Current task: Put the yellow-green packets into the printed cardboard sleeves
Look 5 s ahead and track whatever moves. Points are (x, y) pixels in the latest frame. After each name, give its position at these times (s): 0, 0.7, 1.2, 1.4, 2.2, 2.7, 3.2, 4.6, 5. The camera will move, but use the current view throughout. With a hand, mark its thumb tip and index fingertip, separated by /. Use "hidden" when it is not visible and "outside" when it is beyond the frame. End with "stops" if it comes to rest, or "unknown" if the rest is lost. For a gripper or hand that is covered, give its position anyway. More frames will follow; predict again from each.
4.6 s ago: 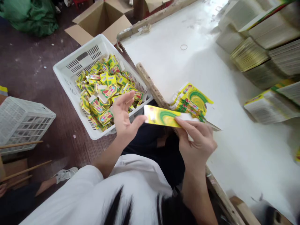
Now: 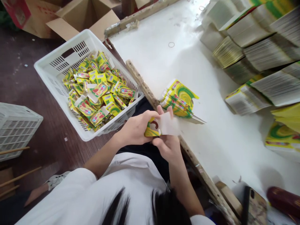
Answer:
yellow-green printed cardboard sleeve: (155, 127) (144, 119) hidden hidden hidden hidden hidden hidden hidden
yellow-green printed cardboard sleeve: (184, 95) (184, 95) (184, 95) (188, 93) (144, 118) (162, 114) (158, 114) (155, 114) (152, 118)
left hand: (156, 135)/(160, 117) (128, 100)/(132, 103) unknown
right hand: (152, 134)/(162, 109) (149, 131)/(146, 122) (185, 106)/(195, 98) (186, 107)/(196, 99) (144, 130)/(150, 121) (164, 123)/(167, 118) (158, 124)/(157, 122) (155, 124)/(157, 122) (156, 123)/(157, 126)

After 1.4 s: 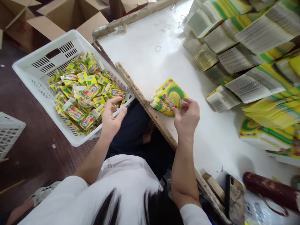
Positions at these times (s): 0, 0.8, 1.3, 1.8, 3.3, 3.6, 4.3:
yellow-green printed cardboard sleeve: (174, 94) (134, 120) (151, 116) (147, 116) (144, 115) (142, 120) (139, 128)
left hand: (127, 109)/(121, 100) (132, 119)/(137, 113) (128, 116)/(134, 100) (141, 119)/(142, 111) (139, 114)/(140, 113) (139, 117)/(140, 112) (144, 153)/(134, 104)
right hand: (173, 107)/(181, 100) (136, 131)/(141, 123) (154, 123)/(156, 119) (149, 125)/(148, 122) (146, 125)/(148, 123) (147, 124)/(148, 127) (152, 135)/(142, 137)

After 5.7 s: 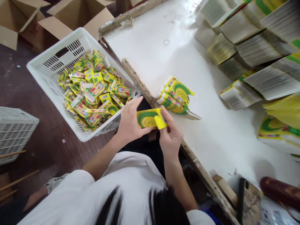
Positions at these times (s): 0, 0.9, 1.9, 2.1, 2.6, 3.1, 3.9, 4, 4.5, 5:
yellow-green printed cardboard sleeve: (150, 119) (138, 116) (109, 101) stops
yellow-green printed cardboard sleeve: (180, 92) (180, 92) (136, 111) (130, 112) (149, 113) (154, 128) (146, 117) (147, 119) (101, 89) (96, 87)
yellow-green printed cardboard sleeve: hidden hidden (181, 91) (181, 91) (181, 91) (181, 91) (181, 91) (181, 91) (181, 91) (153, 106)
left hand: (153, 126)/(141, 99) (121, 101)/(130, 102) (132, 101)/(143, 101) (124, 100)/(132, 103) (128, 108)/(123, 92) (153, 135)/(159, 116) (147, 124)/(147, 108) (150, 127)/(148, 110) (115, 101)/(93, 81) (150, 118)/(151, 103)
right hand: (159, 121)/(160, 108) (139, 129)/(147, 112) (140, 130)/(149, 118) (131, 133)/(138, 119) (160, 120)/(156, 117) (153, 122)/(149, 108) (151, 124)/(148, 116) (152, 127)/(148, 120) (179, 105)/(195, 93) (159, 118)/(169, 110)

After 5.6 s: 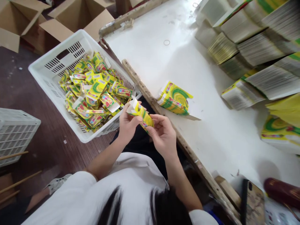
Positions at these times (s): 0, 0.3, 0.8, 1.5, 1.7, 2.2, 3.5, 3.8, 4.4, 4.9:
yellow-green printed cardboard sleeve: (141, 114) (141, 115) (145, 118) (156, 124) (152, 125) (149, 125) (93, 87) hidden hidden hidden
yellow-green printed cardboard sleeve: (179, 96) (179, 96) (179, 96) (179, 96) (179, 96) (179, 96) (179, 96) (164, 103) (148, 113) (150, 130)
left hand: (143, 117)/(139, 108) (143, 114)/(138, 108) (136, 112)/(142, 116) (158, 140)/(157, 111) (147, 131)/(153, 118) (150, 132)/(153, 114) (116, 103)/(99, 86) (158, 123)/(156, 110) (143, 115)/(144, 113) (151, 166)/(153, 105)
right hand: (145, 127)/(149, 118) (142, 126)/(144, 123) (150, 125)/(147, 125) (167, 125)/(152, 109) (158, 120)/(142, 112) (146, 129)/(146, 110) (183, 105)/(189, 99) (167, 116)/(179, 110) (150, 125)/(154, 120) (162, 122)/(154, 122)

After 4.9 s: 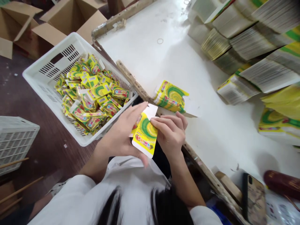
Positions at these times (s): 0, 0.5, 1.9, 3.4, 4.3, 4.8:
yellow-green printed cardboard sleeve: (146, 131) (145, 121) (145, 124) (66, 99) stops
yellow-green printed cardboard sleeve: (174, 94) (174, 94) (174, 94) (126, 114) (146, 123) (150, 129)
left hand: (148, 167)/(147, 106) (147, 134)/(145, 114) (143, 129)/(147, 115) (116, 101)/(132, 105) (149, 133)/(147, 111) (151, 133)/(156, 119)
right hand: (159, 122)/(150, 122) (152, 130)/(156, 119) (147, 130)/(143, 122) (133, 134)/(139, 121) (151, 128)/(152, 120) (157, 123)/(156, 106)

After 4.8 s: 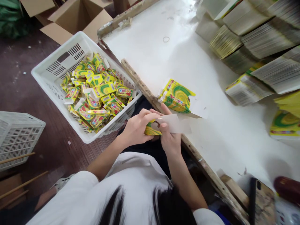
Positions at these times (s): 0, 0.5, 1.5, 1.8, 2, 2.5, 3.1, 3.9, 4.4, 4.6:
yellow-green printed cardboard sleeve: (154, 128) (152, 122) (148, 120) (99, 97) stops
yellow-green printed cardboard sleeve: (180, 94) (180, 94) (180, 94) (180, 94) (182, 93) (178, 94) (143, 111) (156, 118) (157, 126) (157, 126)
left hand: (154, 132)/(161, 117) (153, 128)/(149, 111) (149, 126)/(155, 109) (122, 105)/(99, 84) (139, 115)/(131, 97) (159, 124)/(157, 107) (135, 112)/(145, 102) (153, 127)/(152, 111) (155, 132)/(165, 113) (154, 130)/(165, 112)
right hand: (162, 122)/(160, 105) (155, 127)/(146, 121) (148, 126)/(152, 109) (180, 105)/(194, 93) (182, 102)/(189, 95) (174, 107)/(188, 102) (145, 125)/(150, 117) (165, 123)/(188, 101) (162, 120)/(156, 106) (164, 120)/(155, 108)

